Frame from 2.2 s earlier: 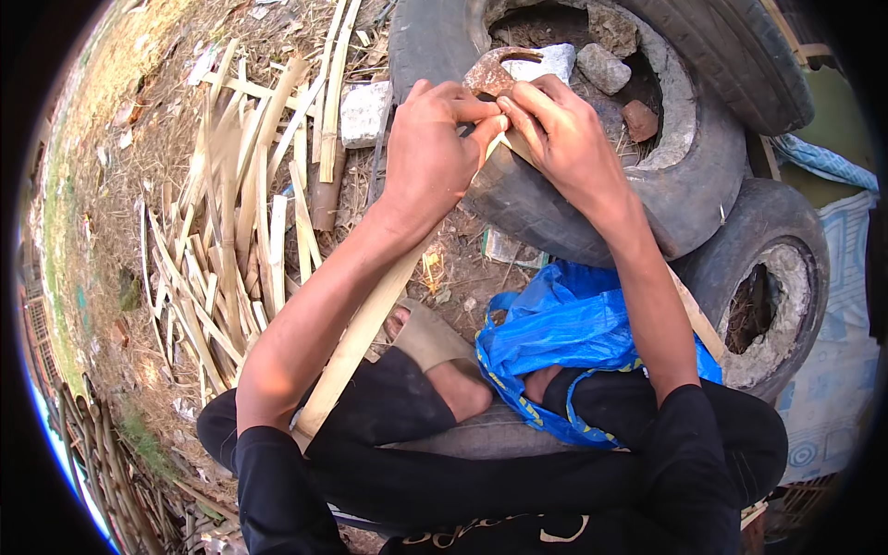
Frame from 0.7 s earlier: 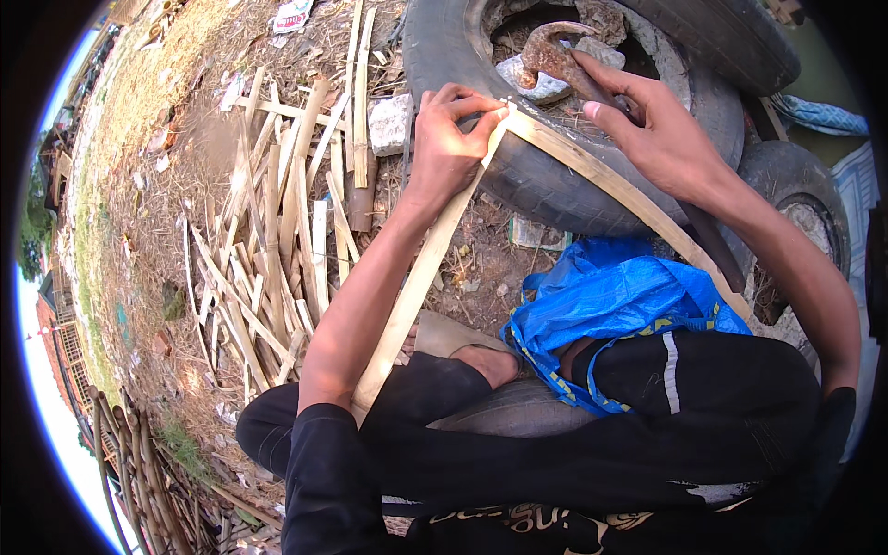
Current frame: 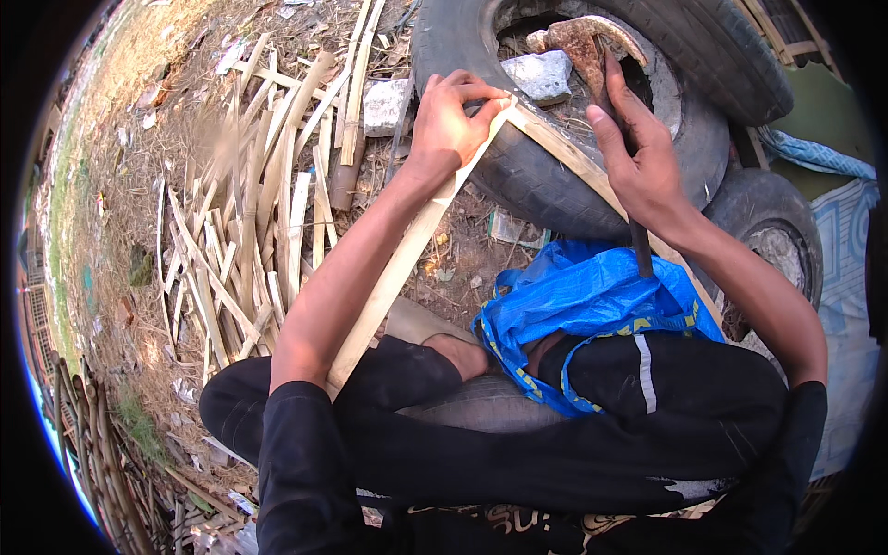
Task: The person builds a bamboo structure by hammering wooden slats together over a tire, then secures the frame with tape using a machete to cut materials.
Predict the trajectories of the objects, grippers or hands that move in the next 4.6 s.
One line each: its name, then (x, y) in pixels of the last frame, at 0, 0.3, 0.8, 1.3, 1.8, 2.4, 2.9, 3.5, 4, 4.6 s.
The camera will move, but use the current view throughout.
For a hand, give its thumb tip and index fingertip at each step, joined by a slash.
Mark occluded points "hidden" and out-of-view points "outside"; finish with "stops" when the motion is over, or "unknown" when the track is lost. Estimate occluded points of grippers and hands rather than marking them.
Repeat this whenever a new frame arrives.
rusty claw hammer: (619, 125) (618, 136) (582, 144) (602, 165) (601, 174) (607, 162) (628, 158) (608, 162) (585, 147) (575, 151)
pale bamboo slat: (405, 257) (403, 259) (398, 249) (402, 248) (401, 240) (401, 248) (401, 249) (400, 249) (406, 245) (387, 258)
tan bamboo slat: (619, 198) (619, 198) (619, 198) (631, 212) (635, 216) (627, 205) (627, 205) (627, 205) (624, 196) (631, 197)
left hand: (503, 106)/(500, 97) (500, 108)/(498, 101) (491, 104)/(486, 98) (498, 102)/(494, 96) (500, 102)/(499, 97) (500, 96)/(500, 89) (505, 97)/(504, 89) (502, 102)/(488, 96) (496, 111)/(479, 87) (493, 128)/(481, 113)
right hand: (586, 117)/(586, 58) (585, 115)/(588, 69) (497, 90)/(519, 68) (517, 118)/(544, 96) (520, 131)/(543, 109) (563, 100)/(560, 87) (567, 75)/(566, 52) (530, 85)/(545, 77) (510, 88)/(519, 85) (515, 83)/(514, 97)

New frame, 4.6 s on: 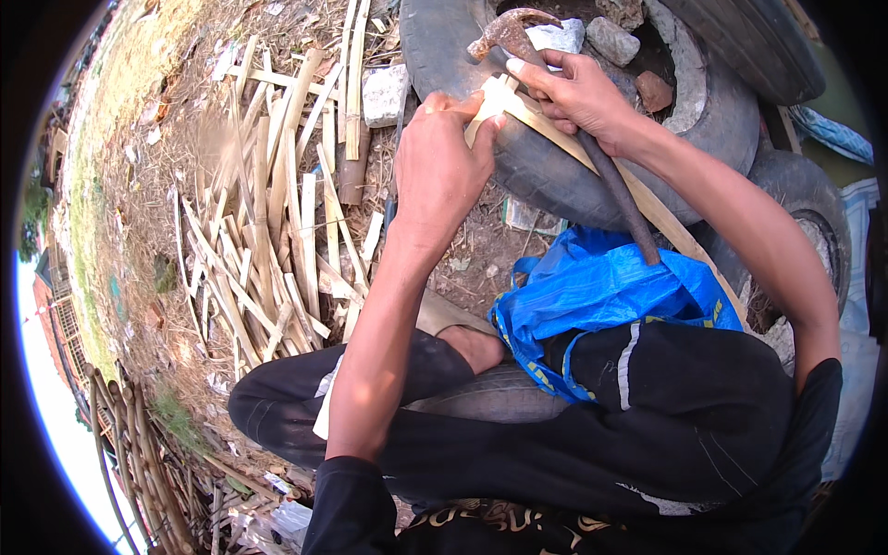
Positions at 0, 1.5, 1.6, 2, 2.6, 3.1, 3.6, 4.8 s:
rusty claw hammer: (586, 139) (613, 116) (606, 126) (612, 120) (616, 126) (599, 131) (602, 133) (610, 160)
tan bamboo slat: (645, 201) (579, 149) stops
left hand: (491, 118)/(478, 100) (495, 85)/(496, 82) (495, 84)/(495, 81) (499, 85)/(498, 78) (499, 83)/(497, 78) (495, 86)/(491, 81) (492, 85)/(493, 83) (496, 93)/(494, 86)
right hand: (511, 67)/(515, 80) (570, 83)/(579, 72) (563, 88)/(574, 79) (575, 76)/(583, 74) (577, 81)/(585, 77) (559, 86)/(562, 88) (561, 92)/(571, 87) (576, 122)/(583, 113)

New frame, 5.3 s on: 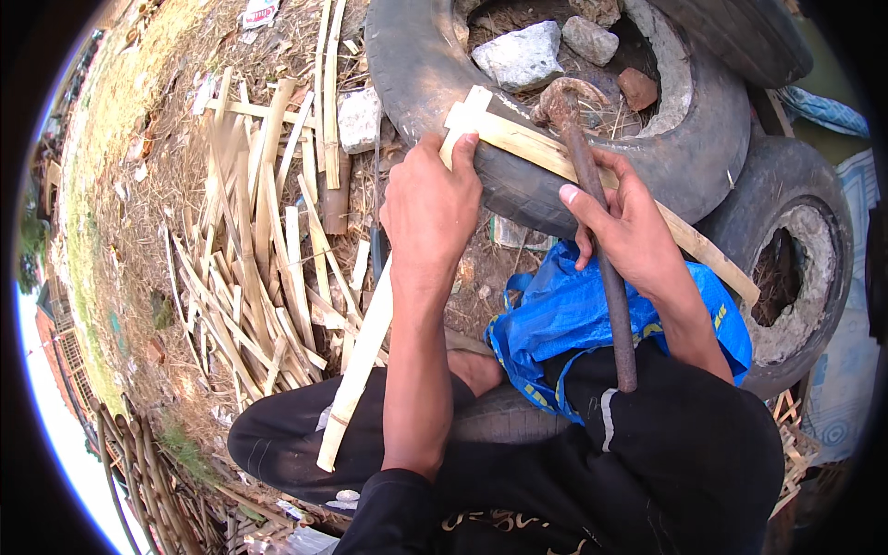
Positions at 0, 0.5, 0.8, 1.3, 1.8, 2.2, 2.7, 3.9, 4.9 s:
rusty claw hammer: (597, 208) (602, 228) (602, 230) (598, 233) (615, 238) (623, 224) (585, 170) (591, 161) (605, 195)
pale bamboo slat: (384, 284) (380, 296) (370, 303) (369, 320) (376, 312) (381, 303) (389, 314) (394, 318) (366, 312)
tan bamboo slat: (622, 185) (632, 196) (619, 190) (619, 195) (631, 203) (631, 199) (599, 181) (599, 181) (642, 213)
left hand: (466, 139)/(438, 157) (461, 141)/(436, 164) (449, 142)/(420, 161) (438, 163)/(408, 177) (456, 148)/(430, 165) (464, 145)/(440, 160) (461, 141)/(460, 171) (474, 140)/(464, 147) (457, 146)/(456, 173)
right hand: (566, 188)/(586, 159) (572, 170)/(582, 148) (569, 182)/(576, 158) (568, 179)/(573, 155) (584, 170)/(577, 166) (596, 173)/(589, 156) (560, 163)/(565, 119) (570, 182)/(570, 119) (582, 178)/(592, 163)

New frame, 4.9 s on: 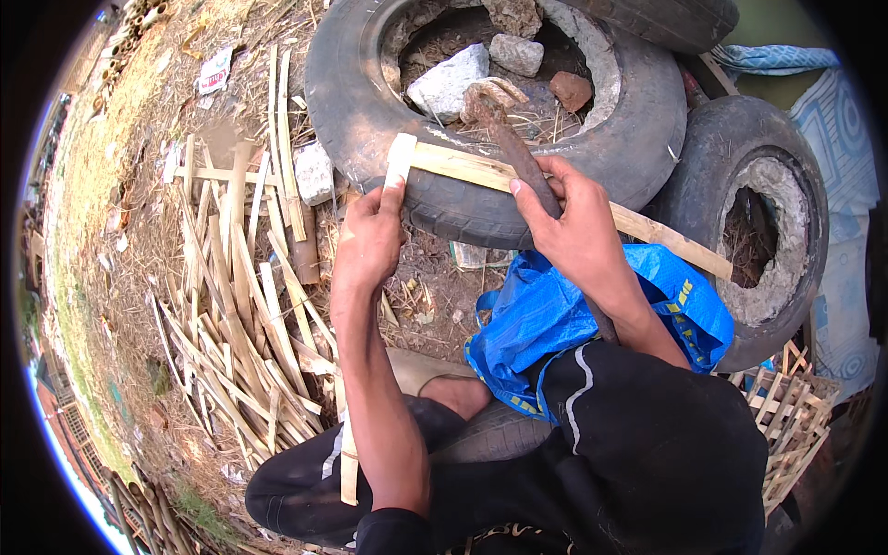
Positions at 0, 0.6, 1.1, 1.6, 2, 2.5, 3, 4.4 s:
rusty claw hammer: (547, 197) (552, 192) (560, 197) (570, 186) (561, 179) (547, 180) (534, 169) (562, 171)
pale bamboo slat: (343, 347) (357, 333) (366, 347) (382, 347) (371, 335) (149, 313) (187, 316) (223, 339)
tan bamboo slat: (583, 205) (598, 204) (577, 207) (558, 191) (582, 199) (582, 202) (569, 192) (576, 203)
left hand: (402, 179)/(406, 205) (416, 185)/(386, 201) (416, 181)/(389, 203) (421, 180)/(400, 196) (413, 172)/(389, 185) (220, 218)/(196, 229) (314, 172)/(271, 192) (300, 231)/(283, 265)
right hand: (520, 185)/(530, 169) (532, 194)/(550, 172) (535, 190)/(551, 164) (545, 185)/(561, 160) (545, 185)/(560, 160) (536, 190)/(553, 169) (527, 197)/(553, 168) (528, 187)/(568, 164)

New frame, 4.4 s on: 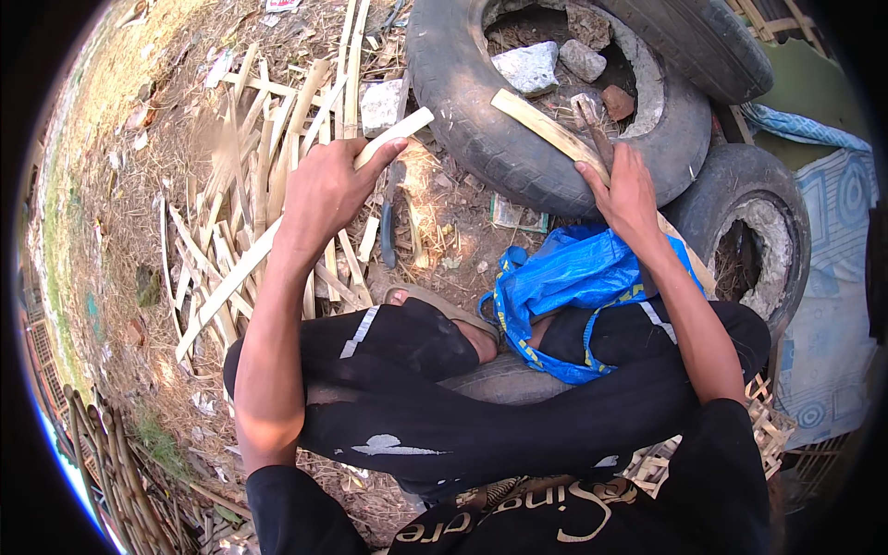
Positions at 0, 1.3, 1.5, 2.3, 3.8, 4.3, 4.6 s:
pale bamboo slat: (277, 232) (372, 228) (358, 237) (340, 277) (383, 242) (389, 245) (393, 248)
left hand: (402, 143)/(358, 174) (478, 134)/(447, 148) (479, 140)/(448, 150) (443, 276)/(413, 272) (457, 250)/(453, 247) (466, 247)/(469, 239) (466, 252)/(465, 248)

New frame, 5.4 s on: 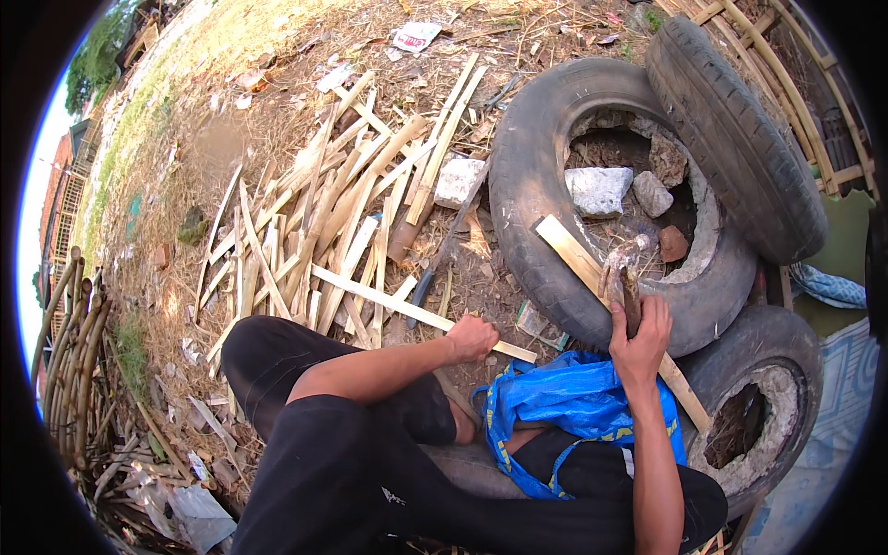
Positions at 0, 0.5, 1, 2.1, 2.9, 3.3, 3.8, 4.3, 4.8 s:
rusty claw hammer: (633, 314) (633, 313) (638, 316) (627, 312) (626, 313) (624, 312) (623, 309) (621, 301) (578, 313)
pale bamboo slat: (423, 315) (425, 315) (424, 308) (421, 311) (420, 309) (417, 304) (426, 291) (425, 246) (396, 230)
tan bamboo slat: (633, 319) (636, 319) (644, 323) (633, 320) (632, 321) (631, 318) (635, 323) (632, 324) (559, 285)
left hand: (484, 350)/(478, 345) (498, 354)/(483, 342) (488, 347)/(485, 332) (488, 346)/(478, 341) (484, 344)/(478, 343) (480, 351)/(479, 345) (484, 351)/(482, 343) (495, 350)/(504, 335) (420, 225)/(446, 222)
right hand: (617, 304)/(635, 304) (619, 303)/(636, 305) (626, 300)/(642, 301) (614, 302)/(631, 300) (613, 304)/(631, 304) (611, 304)/(630, 302) (611, 301)/(628, 302) (613, 297)/(629, 299) (554, 256)/(569, 266)

